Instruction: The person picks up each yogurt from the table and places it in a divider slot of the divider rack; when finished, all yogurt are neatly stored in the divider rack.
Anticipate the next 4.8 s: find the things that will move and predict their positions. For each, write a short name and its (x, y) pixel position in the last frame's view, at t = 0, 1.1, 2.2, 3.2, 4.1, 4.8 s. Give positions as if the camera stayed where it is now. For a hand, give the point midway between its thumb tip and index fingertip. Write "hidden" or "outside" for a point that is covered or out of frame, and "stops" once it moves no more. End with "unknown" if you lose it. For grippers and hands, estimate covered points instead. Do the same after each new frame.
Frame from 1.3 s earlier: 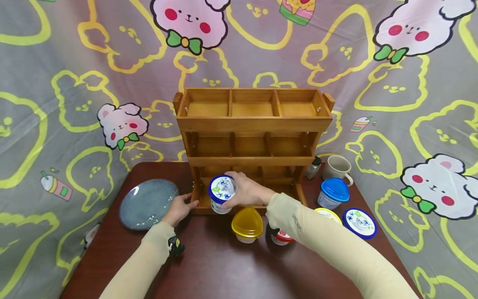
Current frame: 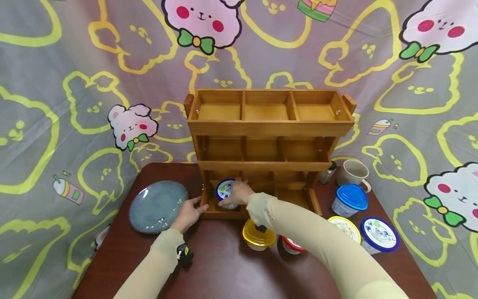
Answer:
right hand: (228, 190) (224, 195) (246, 203) (258, 230) stops

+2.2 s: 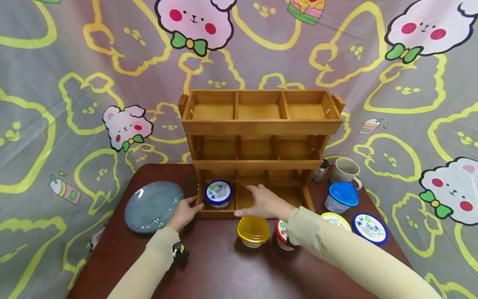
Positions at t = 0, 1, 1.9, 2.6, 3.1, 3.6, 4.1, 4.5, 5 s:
yogurt cup with triangular yellow lid: (253, 231) (252, 228) (249, 228) (250, 229) (261, 207) (262, 193) (255, 189) stops
right hand: (240, 201) (252, 227) (249, 227) (250, 227) (261, 205) (262, 189) (255, 186) (252, 186) (253, 189)

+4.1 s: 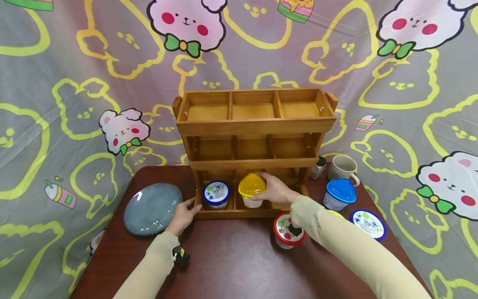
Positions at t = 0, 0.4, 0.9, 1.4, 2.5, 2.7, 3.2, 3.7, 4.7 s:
right hand: (253, 185) (250, 186) (250, 189) (251, 189) (275, 198) (282, 210) (287, 226) (294, 231) (292, 233)

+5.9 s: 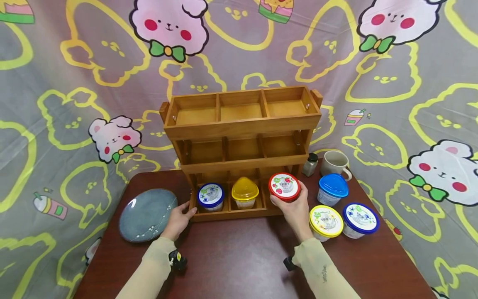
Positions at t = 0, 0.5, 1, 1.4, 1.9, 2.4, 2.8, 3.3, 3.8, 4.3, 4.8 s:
right hand: (285, 189) (283, 187) (282, 190) (282, 192) (282, 192) (285, 192) (295, 187) (337, 215) (343, 241) (336, 232) (329, 224)

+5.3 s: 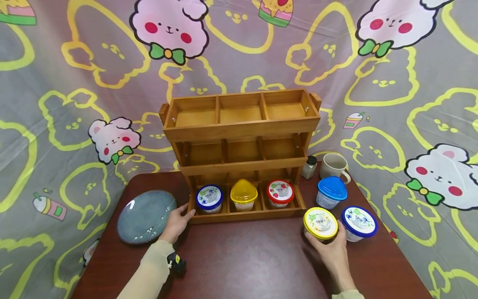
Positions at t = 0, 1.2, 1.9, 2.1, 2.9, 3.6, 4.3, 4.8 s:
yogurt cup with round yellow lid: (320, 224) (317, 223) (317, 216) (319, 204) (281, 105) (205, 75) (188, 95) (190, 101)
right hand: (325, 228) (320, 223) (319, 215) (321, 204) (281, 104) (203, 72) (186, 90) (188, 97)

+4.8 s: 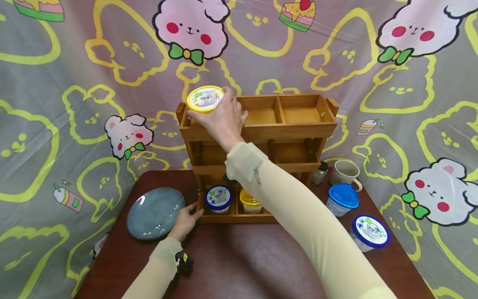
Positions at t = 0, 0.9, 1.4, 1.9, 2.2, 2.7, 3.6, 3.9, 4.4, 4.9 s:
right hand: (206, 98) (208, 102) (209, 104) (232, 85) (283, 92) (363, 170) (381, 228) (377, 229) stops

